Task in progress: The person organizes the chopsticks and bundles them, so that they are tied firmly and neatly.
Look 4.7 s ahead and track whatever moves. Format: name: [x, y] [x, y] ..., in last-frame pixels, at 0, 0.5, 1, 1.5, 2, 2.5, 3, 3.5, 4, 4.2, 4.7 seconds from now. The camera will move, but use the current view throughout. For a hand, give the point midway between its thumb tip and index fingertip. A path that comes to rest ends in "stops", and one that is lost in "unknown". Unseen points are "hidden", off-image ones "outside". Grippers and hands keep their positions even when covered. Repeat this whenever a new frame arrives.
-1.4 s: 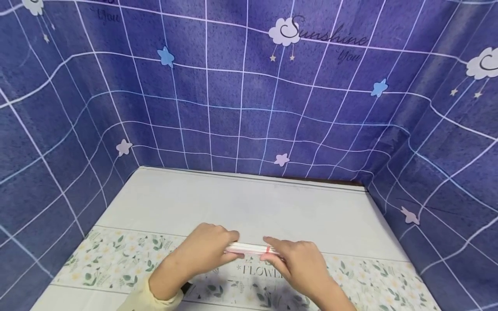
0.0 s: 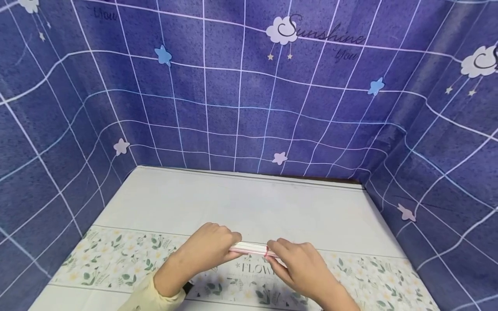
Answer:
bundle of pale chopsticks with red band: [256, 249] [254, 248] [258, 245] [262, 249] [259, 249] [252, 260] stops
left hand: [233, 251] [231, 252] [225, 214] [231, 223] [238, 248] [232, 262] [231, 258] [231, 260] [235, 249] [235, 248] [239, 253]
right hand: [260, 254] [263, 249] [281, 244] [274, 250] [273, 254] [267, 266] [269, 264] [269, 264] [275, 252] [276, 250] [275, 244]

